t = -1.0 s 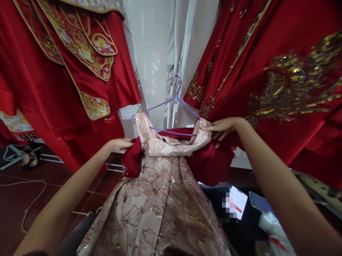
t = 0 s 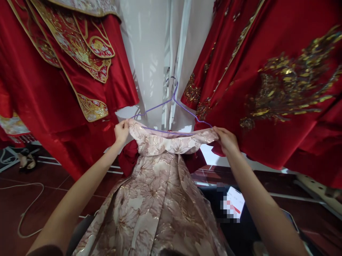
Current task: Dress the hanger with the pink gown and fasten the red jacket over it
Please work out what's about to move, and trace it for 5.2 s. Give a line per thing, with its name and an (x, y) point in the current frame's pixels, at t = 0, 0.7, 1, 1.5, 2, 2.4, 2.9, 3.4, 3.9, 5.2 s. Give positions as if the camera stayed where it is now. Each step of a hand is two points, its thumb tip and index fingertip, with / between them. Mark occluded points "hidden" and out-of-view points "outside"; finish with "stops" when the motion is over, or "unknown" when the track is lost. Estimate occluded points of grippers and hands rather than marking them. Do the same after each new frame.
red jacket with clasps: (130, 156) (130, 156) (130, 156) (130, 156) (130, 156) (130, 156) (130, 156) (128, 157) (155, 129) (149, 131)
left hand: (128, 121)/(130, 126) (170, 135)/(166, 141) (165, 136)/(162, 141) (173, 135)/(174, 139) (130, 128)/(131, 133) (127, 128)/(129, 133) (140, 114)/(144, 117) (134, 149)/(133, 148) (135, 104)/(134, 105) (158, 112)/(156, 117)
right hand: (214, 128)/(213, 130) (223, 139)/(221, 140) unknown

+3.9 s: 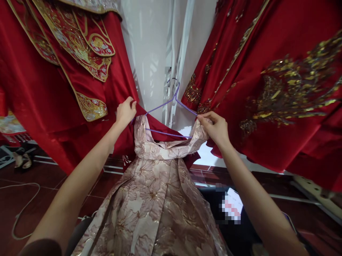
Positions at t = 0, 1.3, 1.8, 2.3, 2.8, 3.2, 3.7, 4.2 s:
red jacket with clasps: (156, 129) (152, 131) (149, 134) (161, 126) (156, 127) (162, 126) (169, 126) (172, 127)
left hand: (136, 104)/(135, 104) (160, 113)/(157, 117) (158, 121)/(155, 124) (154, 120)/(151, 122) (154, 120)/(150, 122) (152, 119)/(149, 121) (154, 121)/(151, 122) (157, 123)/(155, 124)
right hand: (199, 117)/(200, 119) (192, 115)/(196, 116) unknown

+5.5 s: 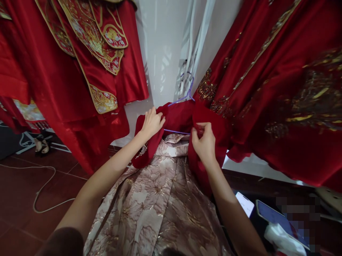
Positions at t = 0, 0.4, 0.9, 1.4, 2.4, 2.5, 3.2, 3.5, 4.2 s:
red jacket with clasps: (181, 124) (182, 134) (182, 138) (182, 140) stops
left hand: (164, 118)/(161, 119) (175, 133)/(175, 131) (172, 137)/(172, 134) (174, 140)/(177, 137) (170, 154)/(172, 140) (167, 156)/(170, 142) (176, 168)/(180, 165) (179, 173)/(184, 166) (155, 146)/(155, 142)
right hand: (195, 129)/(198, 126) (178, 130)/(181, 128) (178, 135)/(178, 131) (180, 136)/(178, 130) (178, 154)/(187, 134) (178, 157)/(187, 137) (202, 154)/(207, 157) (166, 151)/(166, 147) (160, 146)/(161, 139)

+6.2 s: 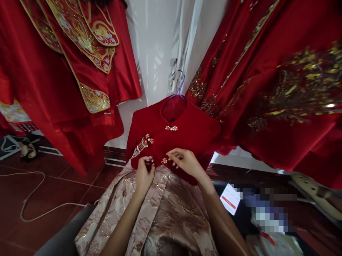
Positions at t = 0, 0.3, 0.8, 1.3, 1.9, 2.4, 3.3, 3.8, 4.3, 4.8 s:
left hand: (153, 165)/(149, 160) (154, 161)/(149, 157) (150, 159)/(150, 160) (148, 160)/(149, 159) (150, 162)/(150, 159) (150, 162)/(150, 160) (151, 162)/(149, 160) (152, 161)/(152, 162) (148, 140)/(149, 139) (153, 134)/(154, 140)
right hand: (169, 158)/(167, 159) (166, 162)/(165, 157) (162, 164)/(165, 162) (155, 160)/(153, 159) (155, 160)/(152, 159) (154, 159)/(152, 158) (156, 161)/(155, 157) (157, 164)/(156, 161) (163, 166)/(161, 163) (171, 169)/(168, 166)

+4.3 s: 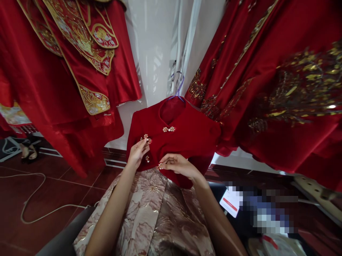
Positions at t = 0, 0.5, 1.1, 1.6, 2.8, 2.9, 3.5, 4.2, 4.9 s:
pink floral gown: (156, 204) (156, 204) (156, 204) (156, 204) (158, 191) (158, 190) (159, 188) (159, 190) (157, 195)
red jacket with clasps: (173, 142) (173, 142) (174, 142) (174, 145) (129, 146) (129, 149) (132, 149) stops
left hand: (147, 141)/(148, 140) (152, 135)/(154, 141) (170, 132)/(174, 133) (152, 120)/(152, 106) (133, 136)/(135, 134) (133, 146)/(137, 144) (140, 109)/(141, 109) (131, 122)/(130, 128) (170, 134)/(167, 137)
right hand: (162, 167)/(161, 164) (170, 171)/(168, 167) (176, 171)/(172, 167) (164, 117)/(179, 113) unknown

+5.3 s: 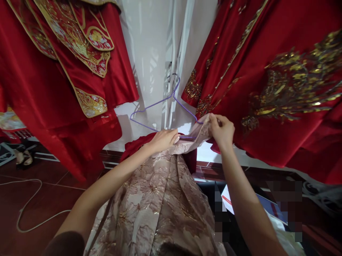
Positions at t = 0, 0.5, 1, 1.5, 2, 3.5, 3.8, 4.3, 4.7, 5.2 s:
red jacket with clasps: (134, 147) (134, 147) (134, 147) (134, 147) (134, 147) (125, 148) (157, 126) (149, 131) (153, 126) (169, 122)
left hand: (180, 135)/(177, 138) (188, 135)/(185, 138) (134, 125)/(136, 130) (132, 121)/(134, 124) (133, 126)/(135, 123) (130, 129)/(130, 132) (142, 103)/(140, 107) (163, 109)/(161, 115) (156, 116)/(151, 120) (157, 118)/(154, 120)
right hand: (212, 116)/(208, 117) (200, 113)/(198, 114) (204, 108)/(202, 110) (203, 109)/(203, 111) (201, 111)/(201, 113) (199, 112)/(200, 113) (200, 112)/(200, 113) (189, 110)/(195, 116) unknown

